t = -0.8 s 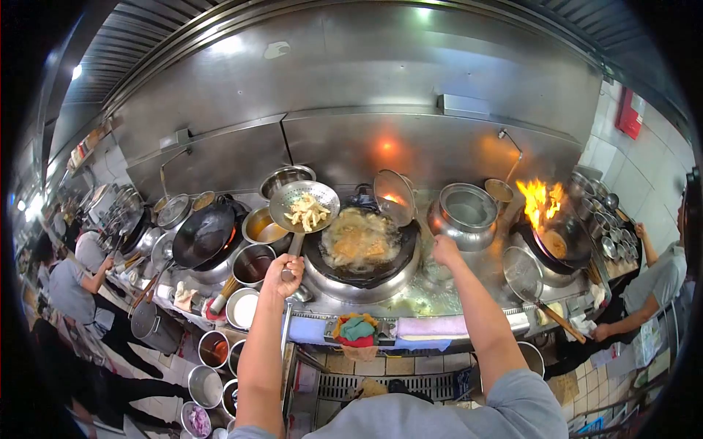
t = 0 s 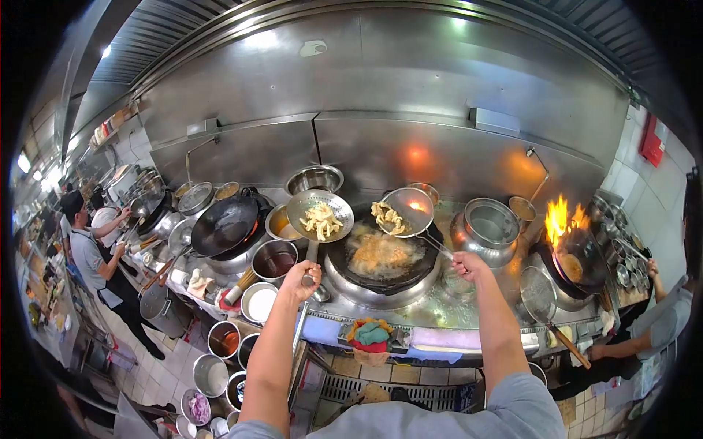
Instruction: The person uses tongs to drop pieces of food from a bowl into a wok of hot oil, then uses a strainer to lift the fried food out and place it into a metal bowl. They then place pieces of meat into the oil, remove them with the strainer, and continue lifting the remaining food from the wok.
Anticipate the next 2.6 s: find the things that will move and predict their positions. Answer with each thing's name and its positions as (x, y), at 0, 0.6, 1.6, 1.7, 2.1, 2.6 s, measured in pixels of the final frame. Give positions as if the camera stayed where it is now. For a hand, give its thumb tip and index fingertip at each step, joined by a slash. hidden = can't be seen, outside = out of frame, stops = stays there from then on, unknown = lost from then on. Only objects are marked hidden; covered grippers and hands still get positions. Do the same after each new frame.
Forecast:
perforated metal skimmer: (320, 216) (353, 212) (334, 190) (336, 193) (346, 201) (351, 204)
wire mesh strainer: (406, 212) (426, 193) (406, 213) (410, 204) (399, 211) (387, 209)
fried food pieces: (321, 221) (353, 216) (334, 193) (337, 198) (346, 205) (352, 208)
left hand: (315, 263)/(315, 264) (339, 249)/(338, 252) (315, 230)/(323, 232) (318, 235)/(327, 237) (331, 247)/(338, 248) (339, 255)/(346, 255)
right hand: (454, 254)/(455, 254) (450, 250)/(446, 245) (460, 246)/(456, 248) (465, 241)/(462, 242) (466, 233)/(462, 232) (452, 233)/(446, 232)

